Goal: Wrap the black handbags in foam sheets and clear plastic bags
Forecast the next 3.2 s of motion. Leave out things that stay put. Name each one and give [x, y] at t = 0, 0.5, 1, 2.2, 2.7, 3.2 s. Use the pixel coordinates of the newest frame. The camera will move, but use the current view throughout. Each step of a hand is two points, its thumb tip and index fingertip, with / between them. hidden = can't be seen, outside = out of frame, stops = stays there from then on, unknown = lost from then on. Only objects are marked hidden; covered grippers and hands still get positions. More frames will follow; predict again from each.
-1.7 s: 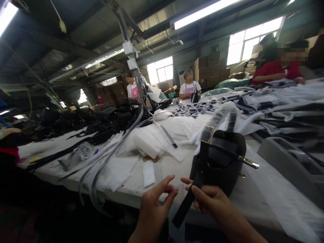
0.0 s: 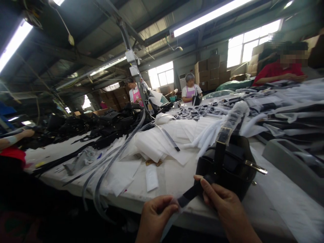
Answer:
black handbag with gold clasp: [227, 164] [227, 168] [228, 162] [223, 164] [220, 165] [224, 164]
clear plastic strap sleeve: [171, 217] [198, 201] [207, 194] [210, 185] [207, 190] [201, 212]
left hand: [179, 205]/[178, 202] [201, 184]/[201, 187] [205, 174]/[209, 179] [207, 193]/[212, 187] [206, 203]/[213, 193] [189, 196]/[191, 196]
right hand: [201, 181]/[196, 181] [208, 187]/[202, 201] [211, 178]/[211, 195] [211, 175]/[215, 195] [206, 178]/[212, 198] [208, 178]/[210, 196]

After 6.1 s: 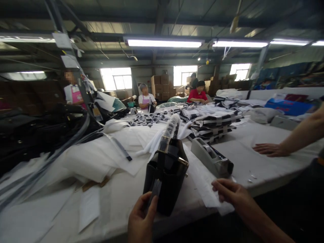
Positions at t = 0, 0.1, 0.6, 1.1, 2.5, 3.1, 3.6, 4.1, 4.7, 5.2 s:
black handbag with gold clasp: hidden [165, 174] [162, 171] [163, 170] [166, 169] [166, 166] [163, 177] [162, 171] [165, 177] [163, 173]
clear plastic strap sleeve: hidden [153, 196] [148, 202] [153, 199] [156, 200] [154, 203] [156, 201] [150, 206] [158, 196] [155, 196]
right hand: [213, 183]/[212, 187] [195, 193]/[195, 203] [152, 189]/[156, 197] [157, 197]/[156, 204] [158, 201]/[155, 211] [149, 194]/[146, 196] [153, 196]/[153, 197] [158, 201]/[155, 204] [182, 156]/[183, 170] [166, 201]/[163, 198]

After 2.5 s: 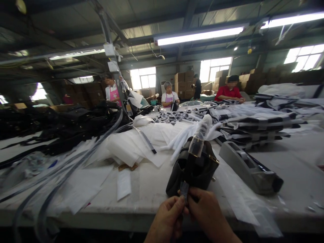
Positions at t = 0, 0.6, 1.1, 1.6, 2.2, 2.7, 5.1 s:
black handbag with gold clasp: [194, 167] [195, 164] [191, 174] [190, 168] [192, 174] [191, 170] [200, 169]
clear plastic strap sleeve: [183, 193] [181, 195] [183, 194] [178, 196] [185, 190] [182, 189] [198, 204]
left hand: [184, 197]/[184, 212] [183, 194]/[183, 207] [183, 195]/[185, 206] [176, 192]/[178, 206] [182, 193]/[184, 207] [178, 192]/[180, 205] [197, 201]/[198, 207]
right hand: [185, 195]/[181, 203] [177, 186]/[174, 186] [180, 189]/[182, 189] [186, 194]/[182, 196] [216, 156]/[216, 171] [194, 197]/[190, 193] unknown

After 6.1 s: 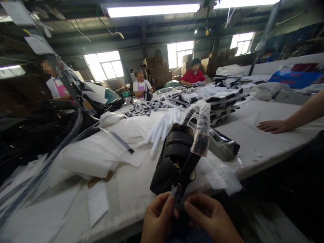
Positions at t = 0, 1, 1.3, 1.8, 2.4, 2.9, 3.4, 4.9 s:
clear plastic strap sleeve: [176, 195] [173, 193] [173, 193] [171, 192] [172, 193] [176, 195] [164, 187] hidden
left hand: [173, 197]/[175, 194] [172, 196]/[172, 192] [170, 197]/[171, 193] [169, 194]/[171, 192] [169, 195]/[170, 192] [172, 196]/[174, 192] [164, 192]/[165, 186] unknown
right hand: [184, 205]/[185, 211] [198, 198]/[196, 209] [181, 207]/[179, 201] [190, 204]/[191, 219] [178, 203]/[178, 207] [189, 194]/[185, 195] [207, 178]/[205, 179] [223, 134]/[223, 140]

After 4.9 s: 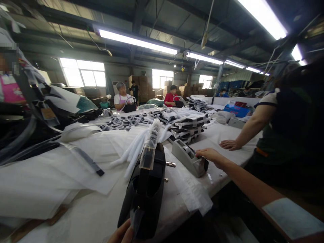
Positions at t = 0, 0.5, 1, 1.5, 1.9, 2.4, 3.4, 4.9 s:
black handbag with gold clasp: hidden hidden [145, 189] [144, 189] [144, 187] [145, 187] [148, 188] [136, 200]
clear plastic strap sleeve: hidden hidden [133, 225] [132, 238] [134, 238] [137, 235] [143, 239] outside
right hand: [195, 152]/[196, 157] [202, 153]/[203, 158] [198, 177]/[199, 181] outside [134, 227]/[142, 242] [142, 242]/outside [141, 231]/[142, 233] [129, 238]/outside

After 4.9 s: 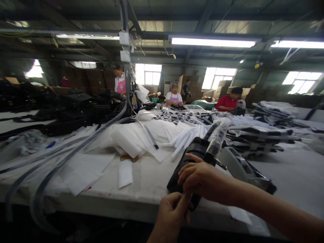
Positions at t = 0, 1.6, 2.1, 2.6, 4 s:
black handbag with gold clasp: [193, 169] [206, 184] [184, 168] [188, 164] [186, 163]
clear plastic strap sleeve: [186, 201] [181, 192] hidden hidden hidden
left hand: [190, 191]/[192, 209] [181, 186]/[169, 168] [173, 180]/[164, 162] [171, 164]/[174, 156] [181, 177]/[185, 163]
right hand: [188, 187]/[186, 198] [178, 126]/[176, 131] [210, 153]/[208, 146] [212, 177]/[207, 163] [203, 185]/[196, 162]

